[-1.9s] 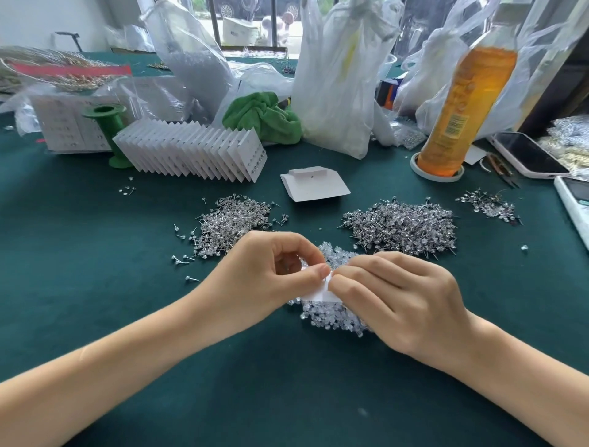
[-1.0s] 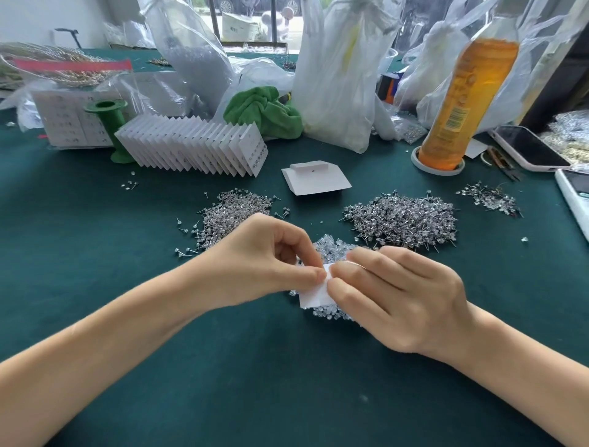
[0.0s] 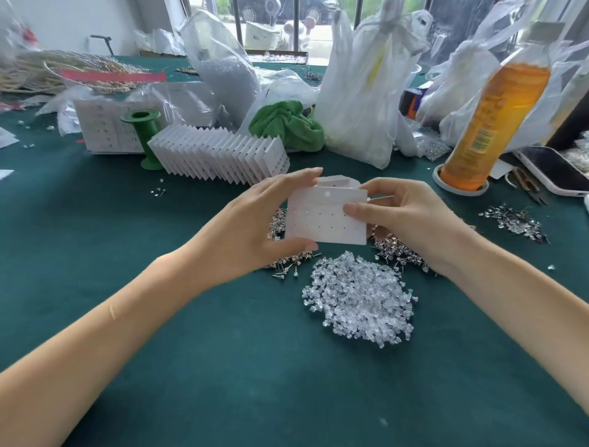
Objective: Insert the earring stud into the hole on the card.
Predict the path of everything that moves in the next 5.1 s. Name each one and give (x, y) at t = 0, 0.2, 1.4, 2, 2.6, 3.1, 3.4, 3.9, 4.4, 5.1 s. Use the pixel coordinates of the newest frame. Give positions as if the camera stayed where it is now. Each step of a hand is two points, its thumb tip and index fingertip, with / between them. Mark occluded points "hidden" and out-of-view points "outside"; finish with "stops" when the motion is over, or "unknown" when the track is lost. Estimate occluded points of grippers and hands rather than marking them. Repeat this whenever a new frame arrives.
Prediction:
white earring display card: (327, 216) (306, 207) (315, 230) (314, 238) (310, 227) (296, 216) (294, 216) (314, 233) (319, 237) (319, 236)
silver earring stud: hidden hidden (326, 212) (319, 231) (308, 225) (291, 215) (292, 216) (310, 231) (316, 234) (316, 233)
silver earring stud: hidden hidden hidden hidden hidden (277, 275) (275, 274) (334, 216) (330, 229) (328, 229)
left hand: (322, 250)/(322, 171) (303, 235)/(299, 164) (317, 256)/(301, 159) (325, 263)/(307, 164) (317, 248)/(297, 158) (302, 238)/(282, 155) (304, 237)/(282, 153) (316, 255)/(303, 166) (321, 261)/(309, 170) (322, 257)/(310, 166)
right hand: (342, 206)/(345, 200) (338, 193)/(341, 203) (329, 217)/(324, 215) (324, 235)/(316, 233) (321, 220)/(312, 219) (276, 276)/(283, 278) (272, 273)/(277, 275) (337, 220)/(333, 218) (337, 232)/(331, 227) (332, 231)/(330, 228)

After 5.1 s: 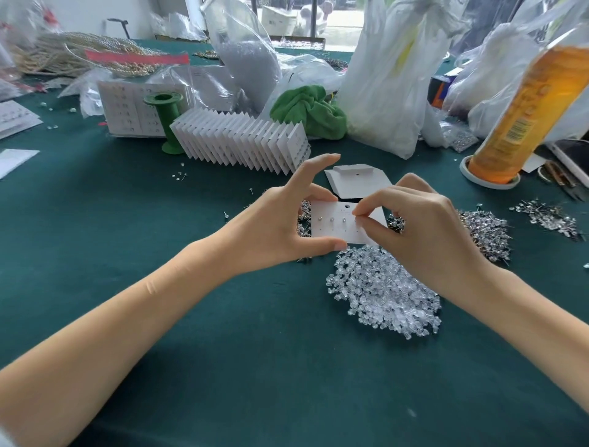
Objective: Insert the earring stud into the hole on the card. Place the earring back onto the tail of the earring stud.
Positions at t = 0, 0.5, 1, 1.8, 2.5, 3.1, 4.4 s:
white earring display card: (348, 223) (354, 218) (389, 241) (394, 250) (424, 224) (429, 238) (364, 304)
silver earring stud: (344, 220) (348, 216) (381, 236) hidden hidden hidden hidden
silver earring stud: (355, 218) (360, 216) (395, 236) hidden hidden hidden hidden
left hand: (350, 245)/(341, 151) (352, 242)/(340, 145) (382, 265)/(371, 159) (392, 288)/(390, 180) (329, 272)/(332, 269) (329, 278)/(333, 277) (375, 277)/(381, 261)
right hand: (359, 219)/(357, 216) (388, 191)/(387, 170) (404, 226)/(384, 241) (390, 252)/(377, 241) (424, 225)/(418, 208) (432, 242)/(429, 226) (392, 276)/(376, 286)

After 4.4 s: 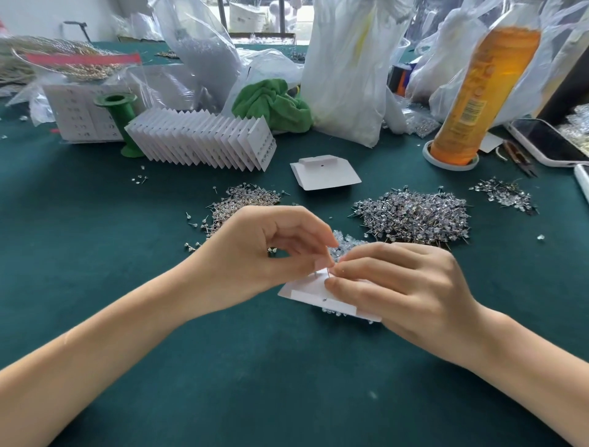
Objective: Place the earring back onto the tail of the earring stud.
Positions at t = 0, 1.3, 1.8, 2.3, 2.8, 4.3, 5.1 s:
white earring display card: (322, 293) (319, 301) (321, 301) (320, 300) (320, 300) (323, 299) (377, 224)
left hand: (330, 265)/(336, 249) (322, 275)/(330, 260) (328, 275)/(334, 260) (324, 274)/(336, 252) (325, 277)/(332, 261) (326, 278)/(331, 263) (292, 278)/(296, 271)
right hand: (346, 262)/(335, 274) (337, 274)/(333, 281) (332, 274)/(334, 281) (336, 273)/(334, 281) (335, 274)/(332, 282) (333, 268)/(331, 278) (374, 226)/(376, 214)

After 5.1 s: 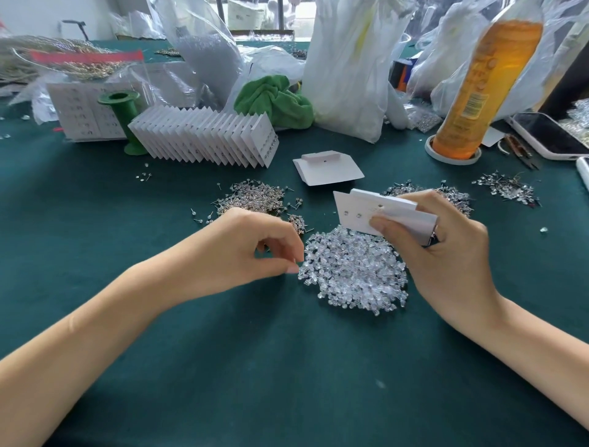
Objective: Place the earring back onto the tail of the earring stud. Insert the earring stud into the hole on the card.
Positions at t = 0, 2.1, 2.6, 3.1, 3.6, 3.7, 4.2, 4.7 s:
white earring display card: (382, 217) (326, 294) (322, 288) (318, 282) (324, 281) (325, 282) (327, 280) (335, 283)
left hand: (298, 271)/(302, 264) (343, 270)/(356, 252) (342, 273)/(356, 260) (331, 262)/(346, 246) (333, 264)/(344, 244) (335, 263)/(344, 243) (331, 263)/(347, 244) (336, 262)/(351, 243)
right hand: (378, 219)/(381, 208) (345, 269)/(340, 276) unknown

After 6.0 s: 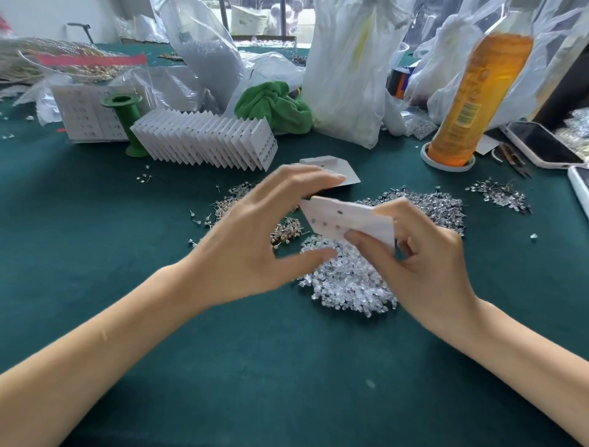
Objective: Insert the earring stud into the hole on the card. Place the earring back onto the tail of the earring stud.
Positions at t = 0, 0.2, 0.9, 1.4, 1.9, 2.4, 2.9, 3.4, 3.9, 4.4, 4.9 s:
white earring display card: (348, 222) (347, 223) (261, 185) (266, 193) (268, 197) (271, 198) (285, 212) (284, 212) (283, 210) (266, 197) (266, 200)
silver earring stud: hidden hidden (262, 182) (261, 189) (260, 196) (262, 197) (279, 210) (277, 210) (276, 208) (259, 197) (259, 199)
silver earring stud: hidden hidden hidden hidden (270, 194) (272, 195) (291, 209) (289, 209) (288, 206) (270, 195) (270, 198)
silver earring stud: hidden hidden hidden (289, 230) (297, 214) (301, 199) (300, 191) (299, 195) (297, 202) (280, 193) (280, 196)
left hand: (334, 239)/(338, 179) (347, 255)/(341, 177) (276, 208)/(256, 153) (276, 217)/(258, 166) (282, 217)/(264, 172) (284, 220)/(268, 174) (299, 235)/(287, 173) (299, 232)/(288, 174) (297, 229)/(285, 171) (282, 219)/(265, 159) (280, 220)/(265, 163)
right hand: (347, 233)/(362, 224) (341, 225)/(352, 215) (292, 222)/(295, 223) (287, 232)/(288, 231) (300, 218)/(296, 219) (304, 207)/(302, 200) (300, 197)/(301, 187) (301, 200)/(299, 196) (298, 203)/(294, 198) (292, 241)/(297, 240) (276, 237)/(287, 239)

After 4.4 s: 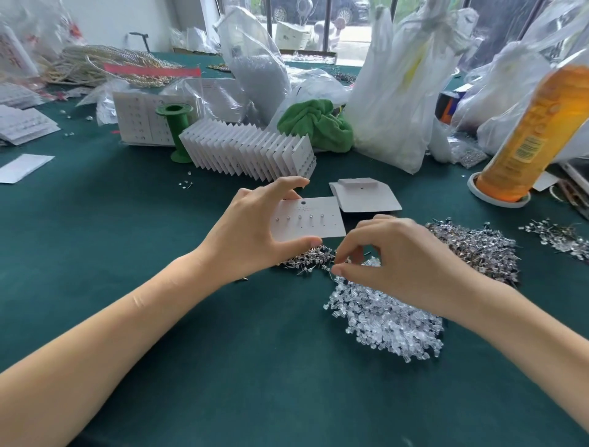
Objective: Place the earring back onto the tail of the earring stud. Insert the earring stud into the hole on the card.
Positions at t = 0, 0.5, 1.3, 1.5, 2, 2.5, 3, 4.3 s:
white earring display card: (306, 218) (307, 221) (320, 234) (321, 236) (321, 233) (324, 234) (327, 240) (407, 227)
silver earring stud: (300, 218) (299, 219) (313, 232) (315, 233) (314, 230) (317, 231) (321, 237) (399, 226)
silver earring stud: (311, 217) (310, 219) (325, 233) (327, 233) (327, 230) (329, 232) (333, 238) (412, 232)
silver earring stud: (322, 216) (322, 218) (337, 233) (339, 233) (339, 231) (342, 232) hidden hidden
silver earring stud: hidden (323, 268) (350, 223) (348, 225) (350, 226) (354, 231) hidden hidden
left hand: (322, 243)/(309, 179) (320, 243)/(309, 183) (334, 259)/(328, 194) (334, 261)/(329, 197) (335, 260)/(326, 195) (335, 263)/(329, 196) (338, 271)/(335, 197) (325, 290)/(329, 291)
right hand: (331, 268)/(335, 267) (313, 260)/(324, 264) (348, 220)/(347, 222) (345, 223)/(344, 223) (345, 224)/(347, 227) (345, 223)/(341, 229) (341, 235)/(352, 242) (430, 233)/(442, 238)

